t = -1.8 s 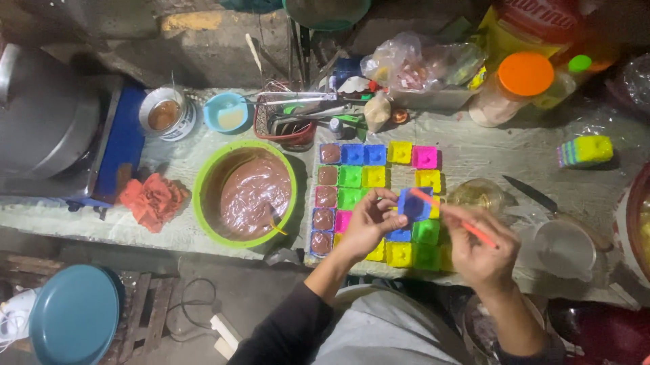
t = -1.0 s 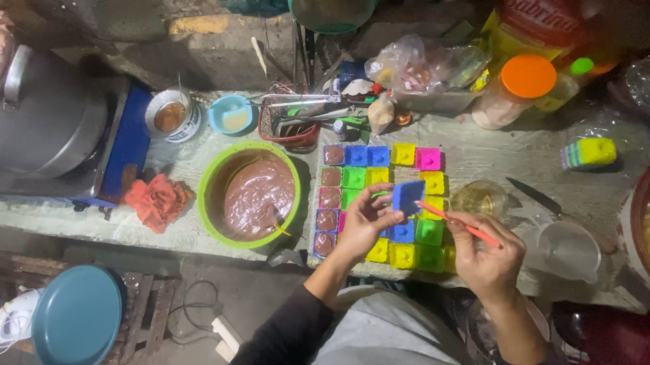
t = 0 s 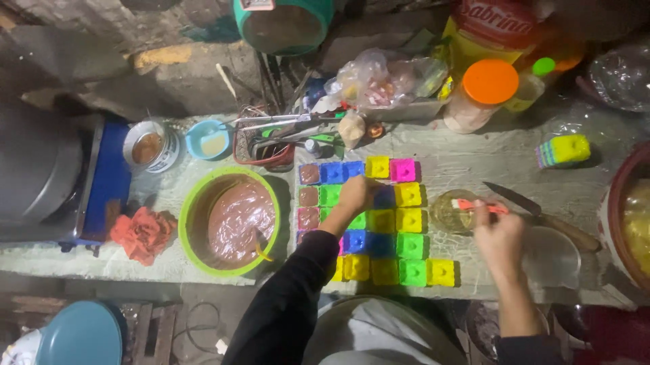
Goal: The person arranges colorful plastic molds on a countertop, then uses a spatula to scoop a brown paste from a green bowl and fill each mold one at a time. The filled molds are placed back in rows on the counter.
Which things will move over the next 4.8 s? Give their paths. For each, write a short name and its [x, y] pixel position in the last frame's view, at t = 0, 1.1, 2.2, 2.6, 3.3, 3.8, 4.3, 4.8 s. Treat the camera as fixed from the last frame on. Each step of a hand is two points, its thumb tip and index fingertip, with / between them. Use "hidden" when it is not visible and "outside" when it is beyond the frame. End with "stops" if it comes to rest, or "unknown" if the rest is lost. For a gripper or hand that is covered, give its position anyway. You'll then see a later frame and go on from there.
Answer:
orange pastry brush: [481, 207] [493, 211] [409, 250] [406, 255] [496, 224] [499, 225] [471, 214] [501, 218]
yellow plastic mold: [378, 167] [368, 185] [361, 231] [364, 234] [362, 184] [382, 176] stops
pink plastic mold: [403, 170] [403, 170] [403, 170] [403, 170] [403, 170] [403, 170] [405, 166] [401, 196]
left hand: [380, 187]/[379, 185] [352, 182]/[355, 182] [355, 246]/[348, 218] [357, 248]/[353, 222] [357, 184]/[353, 170] [376, 169]/[376, 166] [393, 161]/[397, 156] [383, 197]/[383, 196]
right hand: [478, 205]/[481, 209] [496, 211]/[493, 212] [399, 250]/[397, 244] [397, 249]/[399, 242] [500, 224]/[495, 219] [502, 225]/[503, 220] [463, 214]/[467, 217] [507, 216]/[500, 215]

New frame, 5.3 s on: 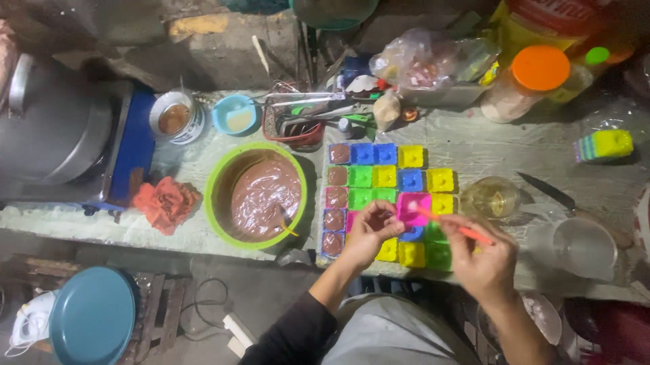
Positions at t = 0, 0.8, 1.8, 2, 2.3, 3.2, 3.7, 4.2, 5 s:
orange pastry brush: [452, 223] [404, 244] [511, 210] [500, 203] [491, 196] [472, 217] [464, 227] [460, 226] [537, 214]
pink plastic mold: [413, 209] [370, 219] [442, 156] stops
yellow plastic mold: [440, 179] [440, 179] [440, 179] [440, 179] [431, 178] [436, 199] [423, 207] [427, 215] [439, 187]
left hand: [402, 226]/[394, 214] [363, 233]/[362, 206] [428, 152]/[428, 145] [424, 165]/[422, 157] [422, 171]/[419, 165] [413, 212]/[408, 203] [411, 227]/[405, 199] [413, 228]/[409, 208] [420, 187]/[422, 177]
right hand: [445, 222]/[444, 218] [400, 240]/[399, 231] [508, 208]/[510, 204] [494, 201]/[492, 201] [487, 195]/[481, 198] [470, 213]/[469, 208] [456, 225]/[455, 219] [457, 227]/[455, 221] [536, 215]/[534, 209]

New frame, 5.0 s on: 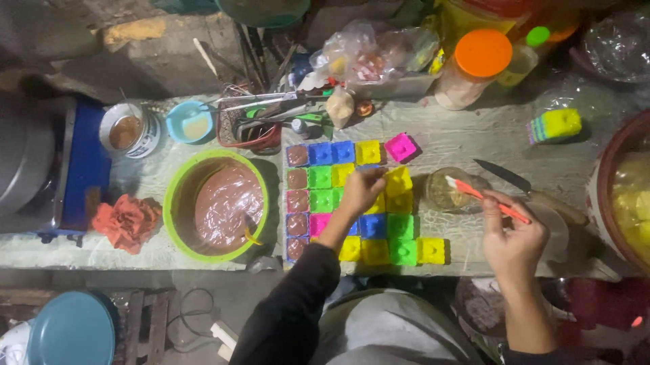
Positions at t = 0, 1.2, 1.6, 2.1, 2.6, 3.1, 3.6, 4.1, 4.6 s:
orange pastry brush: [487, 200] [469, 191] [432, 214] [443, 205] [438, 214] [497, 196] [453, 193] [457, 202] [446, 218]
yellow plastic mold: [397, 180] [389, 170] stops
green plastic mold: [401, 226] [401, 226] [401, 226] [401, 226] [401, 226] [401, 226] [401, 226] [395, 210] [409, 204]
left hand: [384, 180]/[385, 170] [378, 197]/[379, 190] [389, 205]/[386, 200] [394, 212]/[385, 200] [403, 218]/[396, 187] [392, 194]/[394, 183] [390, 219]/[386, 212] [380, 205]/[379, 202] [389, 210]/[388, 199]
right hand: [486, 201]/[485, 195] [472, 190]/[474, 188] [432, 210]/[429, 206] [435, 206]/[433, 201] [434, 214]/[433, 205] [498, 194]/[494, 194] [452, 191]/[454, 192] [455, 204]/[453, 197] [446, 220]/[443, 216]

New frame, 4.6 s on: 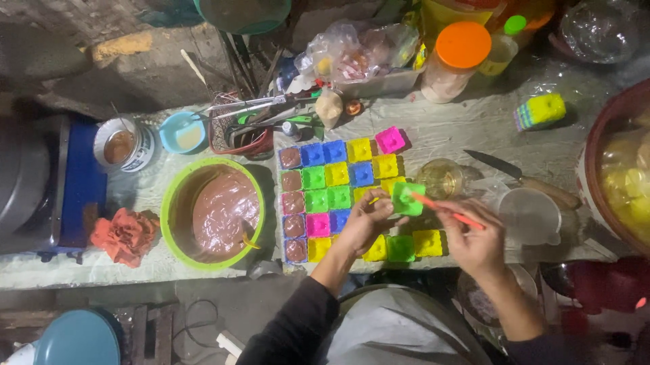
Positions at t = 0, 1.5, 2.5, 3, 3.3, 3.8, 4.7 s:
orange pastry brush: [445, 209] [445, 212] [448, 180] [490, 191] [441, 219] [444, 217] [484, 197]
green plastic mold: [408, 199] [411, 196] [400, 211] stops
green plastic mold: [400, 248] [400, 248] [400, 248] [407, 203] [413, 201] [408, 200] [399, 230]
left hand: [389, 205]/[387, 195] [402, 209]/[398, 189] [392, 238]/[397, 231] [391, 204]/[389, 202] [397, 209]/[394, 201] [404, 214]/[393, 197] [403, 233]/[399, 222]
right hand: [446, 212]/[442, 208] [445, 210]/[441, 205] [443, 178]/[444, 181] [492, 184]/[484, 190] [437, 215]/[434, 212] [439, 214]/[437, 207] [486, 196]/[484, 191]

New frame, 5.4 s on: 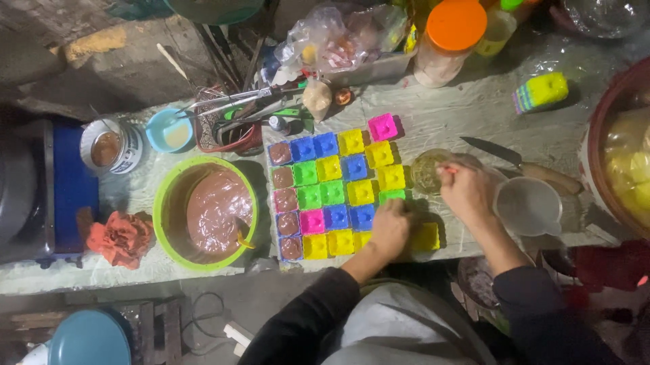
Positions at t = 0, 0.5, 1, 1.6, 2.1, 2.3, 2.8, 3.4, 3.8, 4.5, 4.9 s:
orange pastry brush: [449, 170] [469, 172] [439, 211] [429, 211] [458, 181] [448, 182] [431, 156] [427, 199] hidden hidden hidden
yellow plastic mold: [424, 236] [416, 208] [412, 196] [386, 193] [342, 196] [322, 204] [275, 243] [183, 280] [144, 287] [128, 278] [124, 281]
yellow-handled spatula: [241, 235] [241, 235] [241, 235] [241, 235] [241, 235] [241, 235] [241, 235] [241, 235] [268, 243] [221, 211] [235, 182]
left hand: [407, 222]/[410, 218] [403, 211]/[400, 206] [400, 202]/[396, 197] [387, 202]/[379, 184] [342, 202]/[334, 186] [320, 213]/[314, 201] [279, 251]/[274, 240] [203, 285]/[203, 278] [172, 289]/[175, 280] [159, 279]/[166, 271] [154, 287]/[159, 279]
right hand: [441, 170]/[442, 168] [470, 171]/[470, 168] [437, 206]/[436, 201] [434, 206]/[433, 200] [466, 175]/[466, 181] [461, 169]/[483, 158] [425, 186]/[419, 148] [314, 220]/[311, 192] [291, 242]/[284, 236] [245, 210]/[250, 206] [251, 183]/[253, 177]

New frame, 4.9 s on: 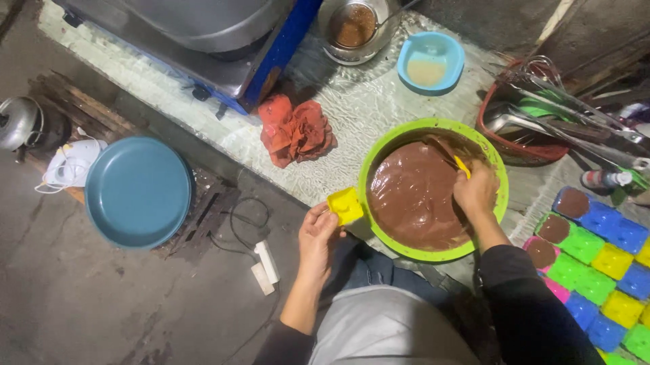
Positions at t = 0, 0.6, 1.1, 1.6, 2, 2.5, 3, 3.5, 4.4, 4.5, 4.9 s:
yellow plastic mold: [345, 206] [346, 203] [356, 203] [372, 205] [371, 204] [363, 202] [364, 197] [425, 191] [447, 204] [447, 204] [442, 202]
yellow-handled spatula: [455, 160] [410, 158] [469, 176] [467, 164] [430, 217] [428, 220] [428, 222] [508, 224] [515, 228] [492, 226] [515, 226]
left hand: [333, 216]/[328, 204] [334, 213]/[329, 203] [343, 212]/[339, 200] [359, 215]/[354, 202] [357, 213]/[354, 200] [347, 209]/[350, 200] [345, 203]/[349, 194] [404, 198]/[408, 184] [427, 210]/[430, 195] [426, 211]/[429, 196] [425, 213]/[423, 194]
right hand: [461, 171]/[467, 166] [428, 165]/[425, 162] [483, 180]/[484, 181] [487, 175]/[489, 175] [448, 232]/[451, 232] [438, 233]/[444, 228] [450, 227]/[451, 228] [537, 258]/[551, 248] [538, 263]/[554, 250] [527, 261]/[540, 249] [533, 258]/[547, 251]

